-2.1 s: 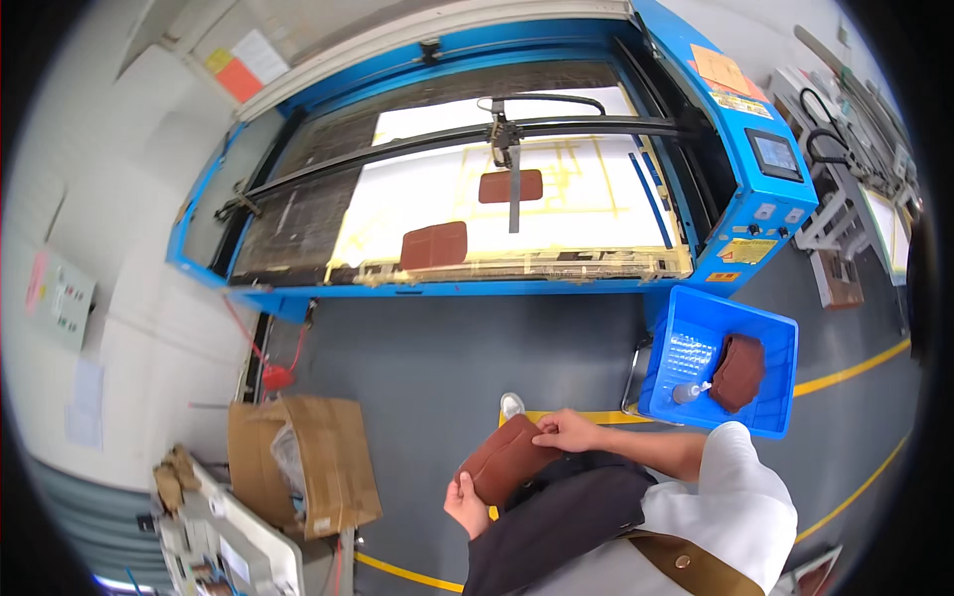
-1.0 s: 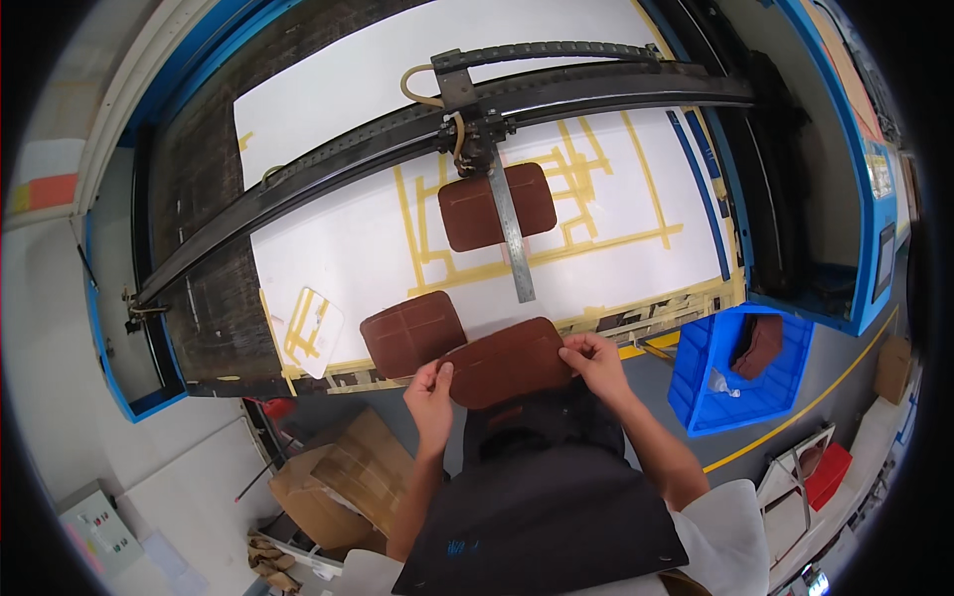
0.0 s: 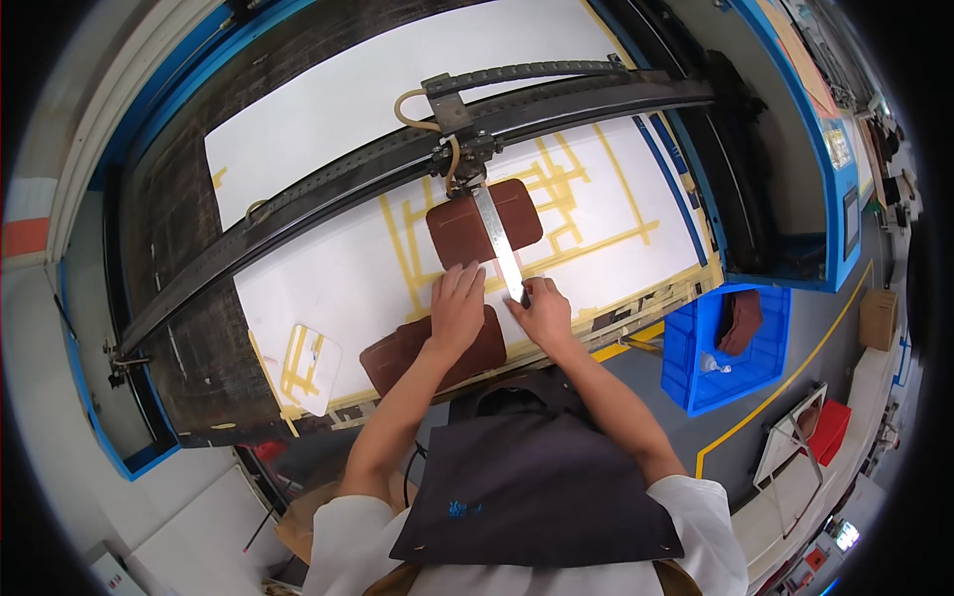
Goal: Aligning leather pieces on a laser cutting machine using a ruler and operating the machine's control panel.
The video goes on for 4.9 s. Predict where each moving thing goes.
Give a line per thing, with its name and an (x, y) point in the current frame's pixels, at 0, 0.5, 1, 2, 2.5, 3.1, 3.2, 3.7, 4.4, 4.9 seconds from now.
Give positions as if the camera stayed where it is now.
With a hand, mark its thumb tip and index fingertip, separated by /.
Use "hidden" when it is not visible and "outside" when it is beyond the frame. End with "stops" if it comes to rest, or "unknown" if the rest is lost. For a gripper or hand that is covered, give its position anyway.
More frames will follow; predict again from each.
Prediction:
steel ruler: (498, 241) (499, 242) (498, 242) (498, 248) (500, 247) (505, 231) (518, 231) (623, 219) stops
left hand: (479, 291)/(480, 271) (493, 268)/(491, 249) (498, 272)/(493, 249) (496, 278)/(491, 256) (493, 308)/(489, 286) (500, 309)/(498, 281) (500, 308)/(497, 280) (513, 359)/(516, 332) (487, 350)/(477, 327) (526, 348)/(520, 325)
right hand: (510, 301)/(526, 286) (514, 301)/(527, 290) (514, 298)/(529, 282) (516, 298)/(521, 294) (515, 296)/(519, 294) (521, 297)/(526, 295) (530, 299)/(534, 296) (625, 289)/(632, 281) (849, 232)/(846, 227) (854, 229)/(852, 221)

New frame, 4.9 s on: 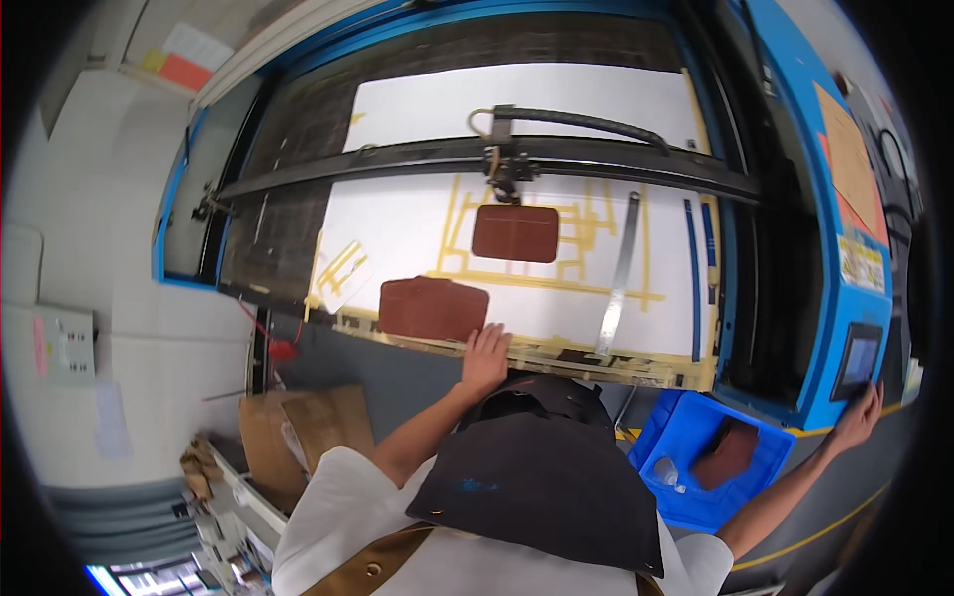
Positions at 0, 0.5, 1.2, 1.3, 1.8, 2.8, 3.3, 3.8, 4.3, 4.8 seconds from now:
brown leather piece: (446, 310) (446, 310) (434, 310) (423, 308) (452, 356) (397, 347) (398, 433) (378, 441) (465, 415) (466, 437)
left hand: (501, 355)/(504, 332) (433, 343)/(423, 331) (429, 318)/(410, 308) (429, 315)/(418, 311) (440, 373)/(436, 366) (362, 329)/(386, 311) (333, 396)/(358, 377) (303, 407)/(329, 404) (432, 400)/(418, 414) (440, 435)/(429, 442)
right hand: (873, 389)/(875, 382) (670, 360)/(677, 351) (579, 337)/(590, 322) (534, 348)/(542, 324) (502, 378)/(504, 352) (502, 389)/(504, 365) (536, 443)/(524, 402) (523, 443)/(508, 400) (520, 406)/(517, 403) (501, 445)/(503, 444)

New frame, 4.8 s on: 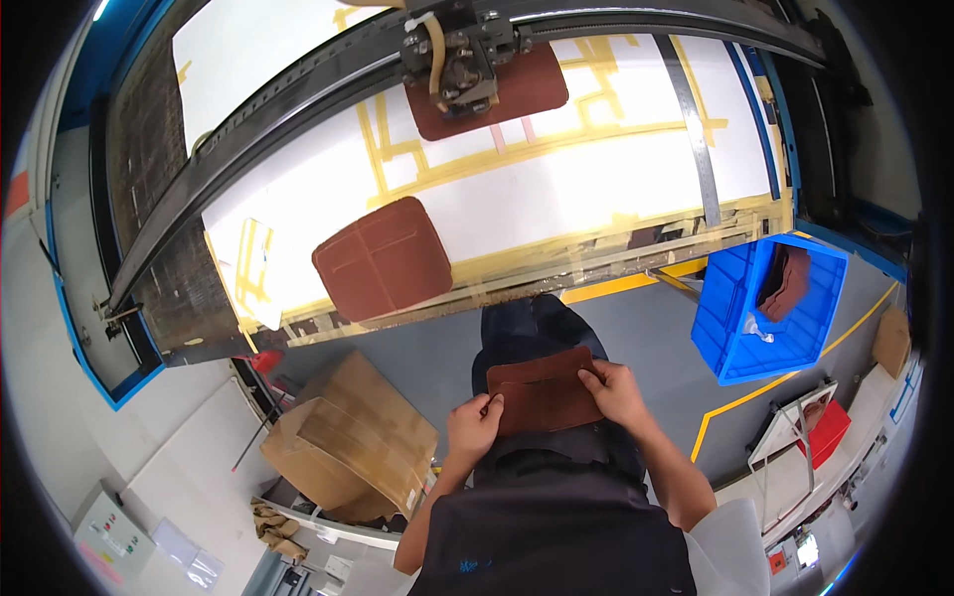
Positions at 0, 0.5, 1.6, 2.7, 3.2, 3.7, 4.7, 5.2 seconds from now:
brown leather piece: (543, 392) (539, 383) (394, 267) (375, 263) (375, 263) (375, 263) hidden hidden
brown leather piece: (489, 92) (489, 92) (489, 92) (489, 92) (482, 81) (480, 83) (354, 268) (365, 262)
left hand: (501, 396)/(490, 409) (496, 388)/(485, 401) (349, 295)/(350, 292) (356, 236)/(325, 218) (437, 102)/(391, 83) (438, 93)/(424, 94) (335, 260)/(317, 247) (316, 263)/(284, 257)
right hand: (581, 374)/(579, 369) (576, 367)/(576, 357) (441, 250)/(460, 245) (553, 181)/(550, 170) (649, 194)/(653, 181) (648, 218)/(650, 210) (505, 255)/(502, 245) (753, 298)/(751, 294)

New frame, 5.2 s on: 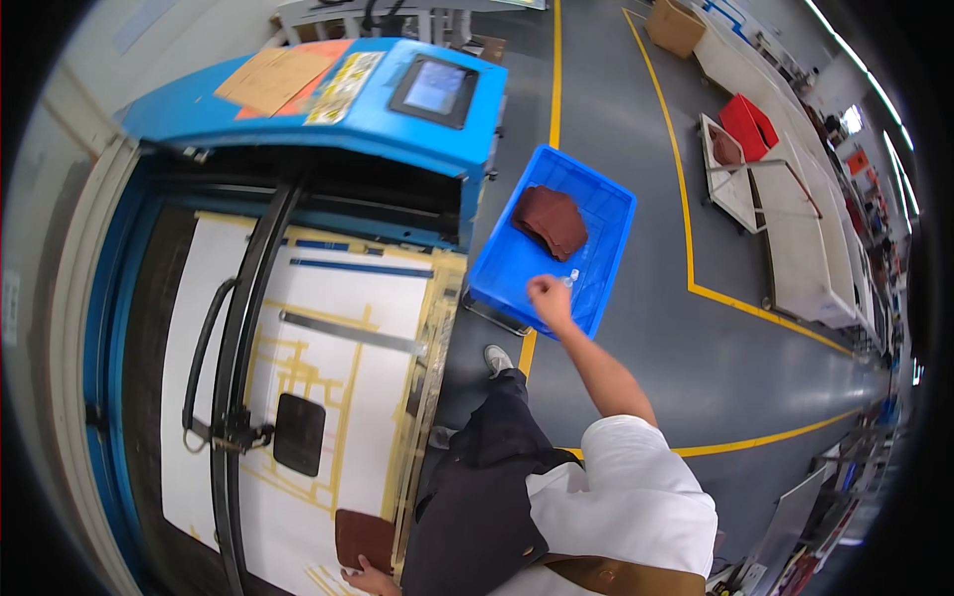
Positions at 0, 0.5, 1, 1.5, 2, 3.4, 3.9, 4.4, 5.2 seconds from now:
steel ruler: (350, 332) (350, 332) (350, 332) (350, 332) (350, 332) (350, 332) (350, 332) (350, 332) (328, 326)
stack of brown leather pieces: (550, 222) (538, 226) (539, 221) (535, 229) (539, 226) (436, 530) (426, 469) (398, 416) (392, 411)
left hand: (357, 565)/(343, 578) (411, 470)/(406, 474) (526, 233)/(506, 256) (522, 223)/(515, 237) (515, 222)/(520, 235) (425, 564)/(427, 537) (418, 514)/(420, 485) (421, 464)/(409, 461) (379, 441)/(363, 455)
right hand: (522, 290)/(519, 290) (558, 252)/(568, 248) (548, 227)/(567, 226) (556, 221)/(558, 243) (557, 217)/(553, 224) (470, 509)/(428, 481) (458, 449)/(412, 417) (395, 391)/(360, 387) (379, 329)/(368, 316)

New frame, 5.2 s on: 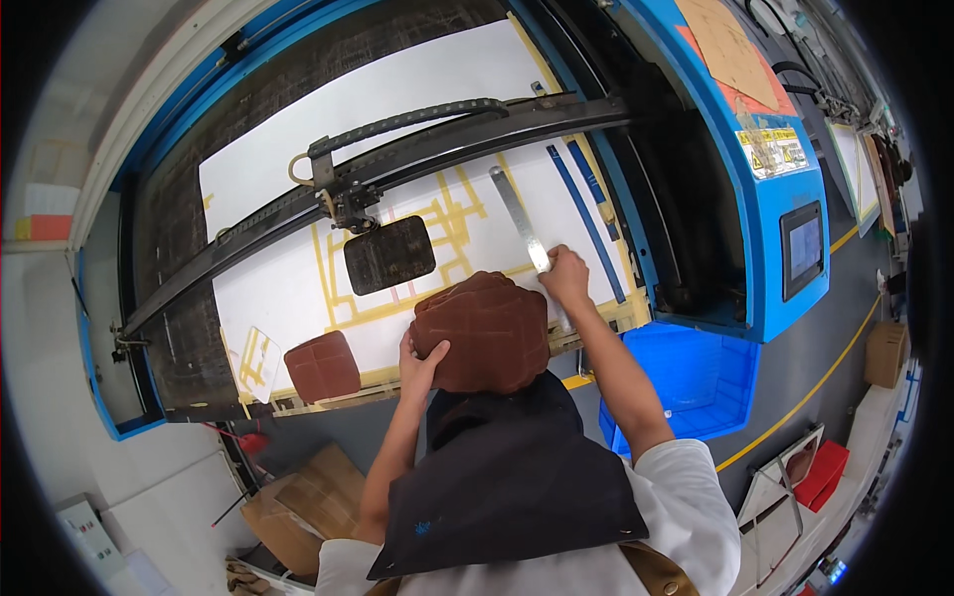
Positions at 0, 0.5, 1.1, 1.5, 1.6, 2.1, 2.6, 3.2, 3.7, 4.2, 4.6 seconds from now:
steel ruler: (523, 226) (548, 236) stops
brown leather piece: hidden hidden (485, 337) (445, 362) (424, 356) (393, 268) (391, 258) stops
left hand: (446, 341)/(417, 326) (455, 346)/(421, 312) (474, 351)/(455, 302) (459, 364)/(454, 337) (435, 371)/(432, 348) (364, 275)/(357, 263) (363, 271)/(354, 258) (366, 274)/(349, 253) (393, 282)/(364, 251) (395, 284)/(371, 253) (399, 282)/(372, 251)
right hand: (546, 274)/(552, 256) (540, 307)/(548, 282) (518, 349)/(529, 316) (485, 381)/(483, 364) (452, 364)/(452, 347) (434, 247)/(436, 234) (435, 241)/(437, 227) (444, 243)/(447, 227) (445, 241)/(448, 225) stops

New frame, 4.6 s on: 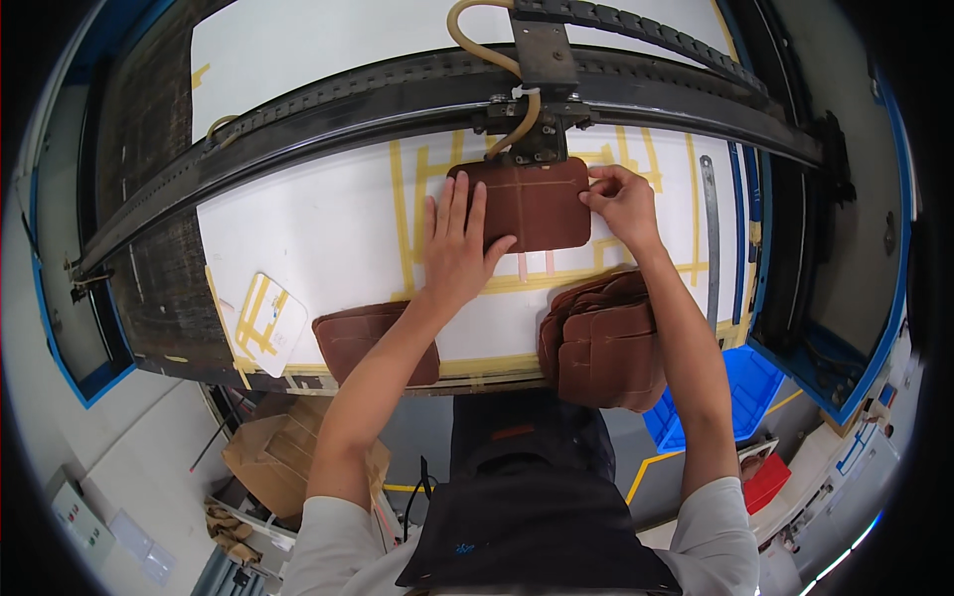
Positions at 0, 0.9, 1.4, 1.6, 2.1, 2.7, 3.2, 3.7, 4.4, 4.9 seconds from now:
steel ruler: (713, 240) (713, 240) (703, 245) (699, 246) (737, 272) (609, 271) (749, 294) (767, 296) (767, 289) hidden
stack of brown leather pieces: (602, 340) (602, 340) (602, 340) (618, 336) (650, 331) (693, 323) (689, 321) (703, 318) (702, 320) (694, 322)
left hand: (510, 237)/(479, 184) (516, 277)/(521, 235) (533, 310)/(518, 265) (563, 353)/(520, 305) (618, 338)/(573, 289) (534, 296)/(524, 272) (649, 344)/(630, 319) (692, 373)/(685, 342) (682, 331)/(668, 306) (702, 387)/(697, 350)
right hand: (584, 196)/(590, 177) (616, 217)/(628, 200) (698, 295)/(714, 279) (691, 293)/(702, 282) (735, 320)/(736, 310) (600, 339)/(614, 299) (726, 331)/(741, 321) (752, 330)/(752, 318) stops

